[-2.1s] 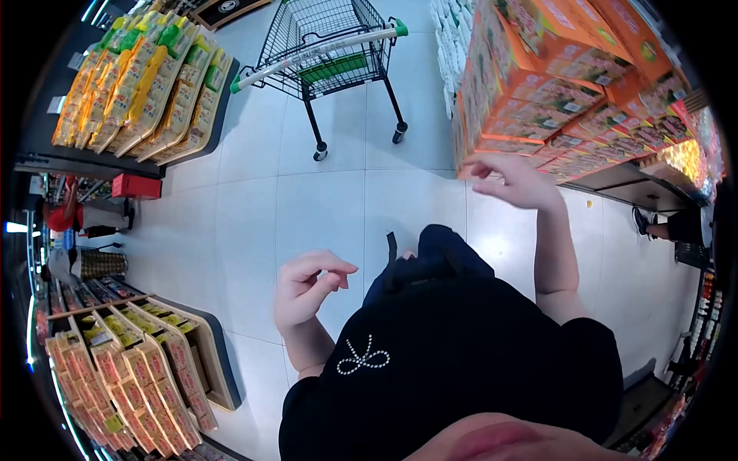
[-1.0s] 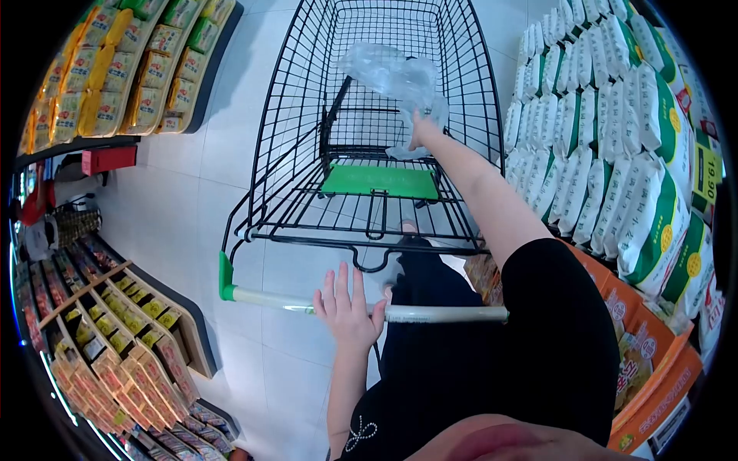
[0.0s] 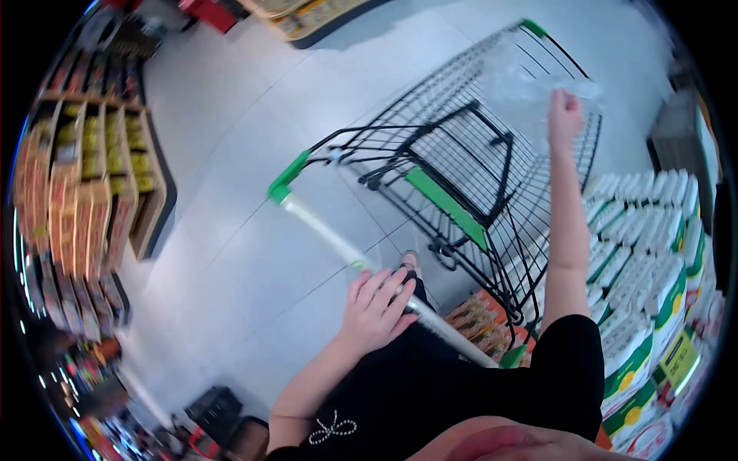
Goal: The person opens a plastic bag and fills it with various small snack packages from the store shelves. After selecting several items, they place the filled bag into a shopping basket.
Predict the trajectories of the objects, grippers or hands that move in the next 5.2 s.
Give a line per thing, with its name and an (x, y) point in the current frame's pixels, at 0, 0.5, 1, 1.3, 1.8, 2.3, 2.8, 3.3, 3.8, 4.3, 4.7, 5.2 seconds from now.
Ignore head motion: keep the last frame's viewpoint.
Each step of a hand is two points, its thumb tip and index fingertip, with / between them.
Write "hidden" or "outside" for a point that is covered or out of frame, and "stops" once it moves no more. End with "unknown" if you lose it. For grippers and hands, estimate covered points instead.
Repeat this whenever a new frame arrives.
black wire shopping cart with green trim: (455, 190) outside hidden hidden hidden hidden hidden hidden hidden hidden hidden hidden
clear plastic bag: (533, 95) (159, 423) (256, 459) outside outside outside outside outside outside outside outside outside
left hand: (414, 313)/(410, 283) (261, 432)/(242, 433) outside outside outside outside outside outside outside outside outside outside
right hand: (556, 88)/(557, 90) (223, 439)/(212, 445) outside outside outside outside outside outside outside outside outside outside

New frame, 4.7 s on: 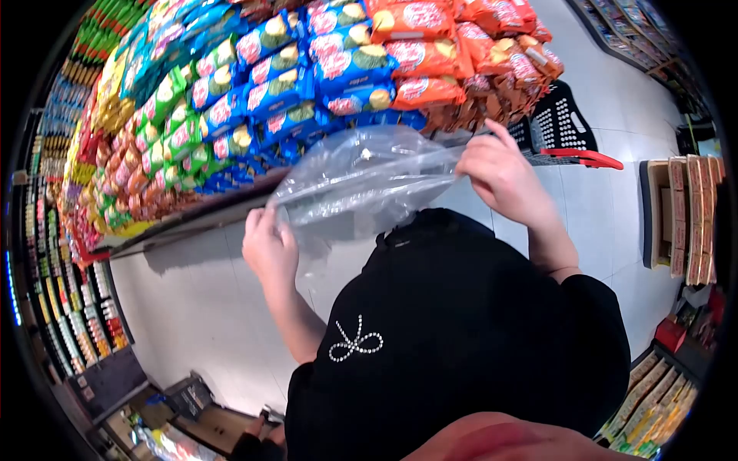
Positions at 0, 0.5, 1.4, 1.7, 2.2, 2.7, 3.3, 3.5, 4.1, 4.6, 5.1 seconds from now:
clear plastic bag: (360, 184) (342, 182) (381, 195) (387, 190) (373, 190) (373, 211) (368, 212) (366, 214) (361, 217) (354, 218) (325, 235)
orange chip packet: (413, 20) (413, 20) (408, 21) (407, 20) (434, 214) (384, 201) (363, 209) (360, 212) (355, 214) (347, 209) (312, 232)
blue chip packet: (352, 63) (352, 63) (352, 63) (352, 63) (352, 63) (352, 63) (352, 63) (350, 65) (370, 89) (360, 216) (329, 236)
left hand: (279, 223)/(275, 204) (263, 253)/(241, 250) (340, 242)/(318, 192) (346, 235)/(322, 180) (352, 226)/(327, 172) (372, 238)/(353, 178) (347, 234)/(315, 181) (345, 238)/(310, 185) (339, 237)/(307, 189) (341, 241)/(308, 187) (308, 259)/(273, 215)
right hand: (477, 178)/(464, 171) (461, 190)/(460, 182) (426, 33)/outside (419, 30)/outside (464, 227)/(427, 192) (379, 217)/(373, 202) (369, 83)/(363, 44) (372, 80)/(356, 40) (394, 113)/(388, 64) (383, 237)/(371, 200) (316, 160)/(302, 138)

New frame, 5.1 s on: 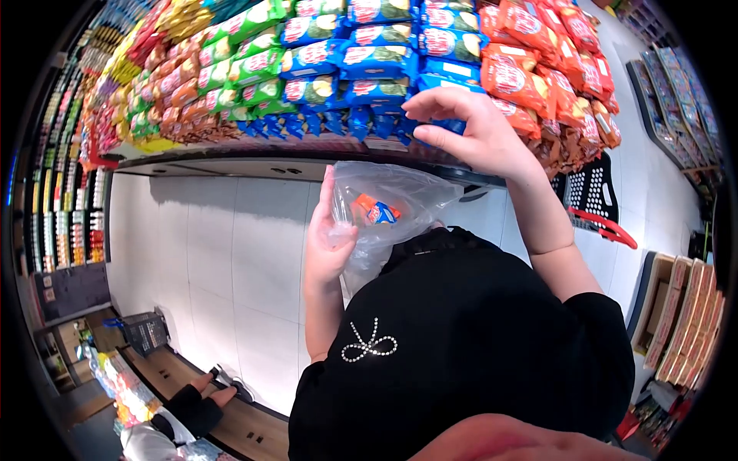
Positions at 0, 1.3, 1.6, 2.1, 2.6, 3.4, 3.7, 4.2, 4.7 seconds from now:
clear plastic bag: (384, 210) (223, 189) (210, 165) (190, 150) (178, 147) (169, 160) stops
orange chip packet: (367, 204) (226, 183) (211, 159) (185, 144) (174, 142) (163, 152) (163, 154) (165, 152) hidden
blue chip packet: (382, 213) (222, 192) (207, 170) (187, 155) (175, 155) (166, 164) stops
green chip packet: (256, 66) (248, 68) (256, 69) (253, 73) (189, 160) (177, 158) stops
left hand: (361, 227)/(335, 173) (207, 220)/(207, 181) (190, 191)/(194, 155) (172, 162)/(185, 131) (166, 165)/(177, 130) (159, 173)/(164, 140) stops
right hand: (421, 133)/(413, 108) (254, 90)/(239, 55) (258, 80)/(246, 52) (252, 82)/(239, 57) (178, 172)/(187, 151) (168, 84)/(160, 66) (188, 72)/(181, 59) (197, 72)/(182, 59) (194, 73)/(185, 59)

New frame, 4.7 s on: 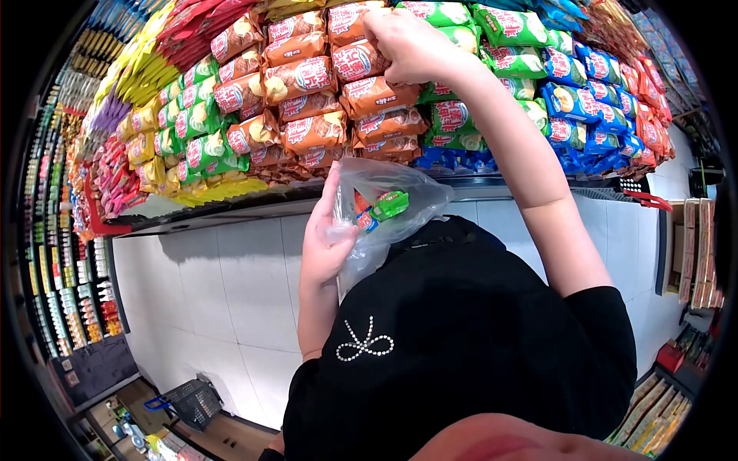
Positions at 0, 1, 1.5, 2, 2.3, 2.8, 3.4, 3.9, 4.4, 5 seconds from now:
clear plastic bag: (383, 208) (372, 207) (348, 237) (310, 251) (287, 269) (252, 274) (186, 245) (158, 243) (138, 244) (136, 246)
blue chip packet: (365, 219) (363, 222) (331, 240) (300, 273) (282, 288) hidden hidden hidden hidden hidden
green chip packet: (387, 202) (380, 200) (342, 220) (303, 253) (284, 271) (256, 277) hidden hidden hidden hidden
brown chip packet: (362, 59) (356, 202) (319, 221) (289, 250) (269, 267) (243, 277) hidden hidden hidden hidden
green chip packet: (198, 119) (198, 119) (198, 119) (198, 119) (199, 116) (187, 120) (231, 248) (173, 239) (148, 242) (146, 245)
yellow chip packet: hidden (140, 150) (140, 150) (140, 150) (140, 150) (140, 150) (140, 150) (140, 150) (140, 152) (118, 179)
right hand: (394, 64)/(372, 35) (397, 227)/(380, 193) (305, 193)/(293, 172) (191, 158)/(178, 142) (203, 125)/(196, 104) (180, 135)/(173, 109) (225, 256)/(227, 240) (141, 234)/(134, 224) (142, 160)/(125, 147) (119, 189)/(103, 176)

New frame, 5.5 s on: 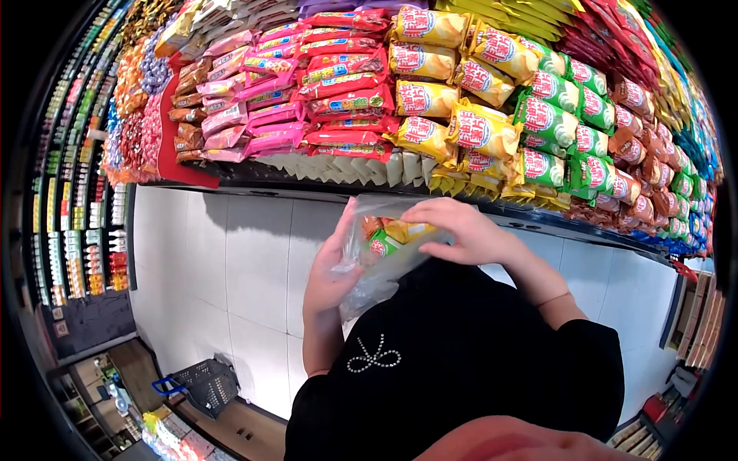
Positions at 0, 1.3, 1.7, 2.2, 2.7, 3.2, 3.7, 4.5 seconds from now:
clear plastic bag: (390, 242) (247, 227) (251, 218) (263, 212) (256, 213) (269, 215) (266, 222) (260, 218)
green chip packet: (383, 243) (246, 225) (252, 218) (260, 213) (261, 213) (265, 217) (264, 221) hidden
yellow chip packet: (409, 229) (258, 221) (264, 211) (273, 204) (268, 202) (277, 207) (275, 211) (265, 204)
long red snack packet: (344, 85) (336, 90) (336, 103) (336, 101) (283, 203) (332, 87) (346, 95) (301, 221)
left hand: (364, 265)/(352, 204) (223, 233)/(233, 189) (224, 226)/(237, 179) (235, 223)/(243, 174) (237, 223)/(243, 174) (240, 228)/(248, 178) stops
right hand: (426, 250)/(407, 220) (351, 106)/(335, 73) (352, 105)/(332, 80) (351, 101)/(339, 83) (284, 216)/(276, 190) (333, 108)/(336, 86) (367, 104)/(359, 86) (309, 230)/(315, 215)

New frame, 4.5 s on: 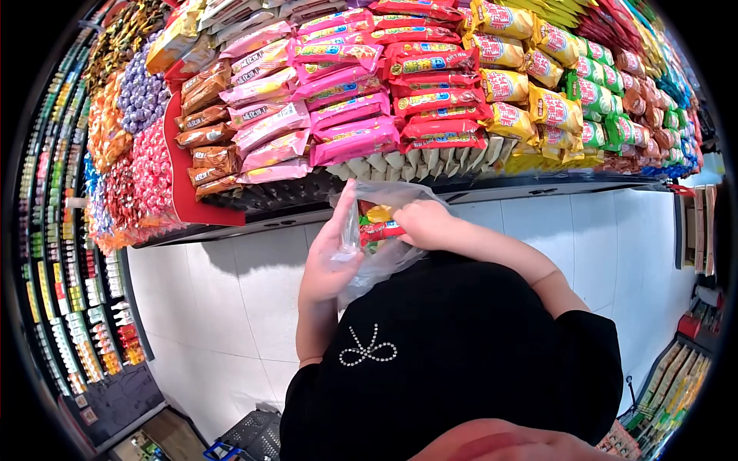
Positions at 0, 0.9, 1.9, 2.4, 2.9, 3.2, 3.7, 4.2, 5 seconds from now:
clear plastic bag: (386, 230) (388, 227) (380, 224) (376, 219) (368, 221) (344, 228) (316, 230) (300, 232) (296, 244)
yellow chip packet: (382, 213) (386, 214) (371, 210) (364, 208) (360, 213) (339, 217) (311, 221) (294, 222) hidden
long bright pink snack packet: (337, 54) (329, 48) (381, 186) (373, 226) (370, 229) (348, 234) (325, 233) (306, 236) (307, 249)
orange-yellow and white snack pack: (175, 41) (175, 41) (175, 41) (175, 41) (175, 41) (175, 41) (172, 40) (156, 54) (338, 234)
left hand: (363, 255)/(352, 190) (354, 250)/(341, 189) (351, 242)/(336, 180) (346, 241)/(334, 180) (332, 247)/(317, 186) (316, 250)/(302, 191) (299, 250)/(287, 198) (286, 254)/(270, 203) (285, 267)/(270, 203)
right hand: (400, 239)/(402, 221) (340, 88)/(325, 35) (415, 207)/(399, 175) (390, 224)/(381, 211) (342, 138)/(326, 113) (210, 50)/(209, 33) (182, 52)/(181, 17) (173, 52)/(168, 27) (360, 252)/(336, 214)

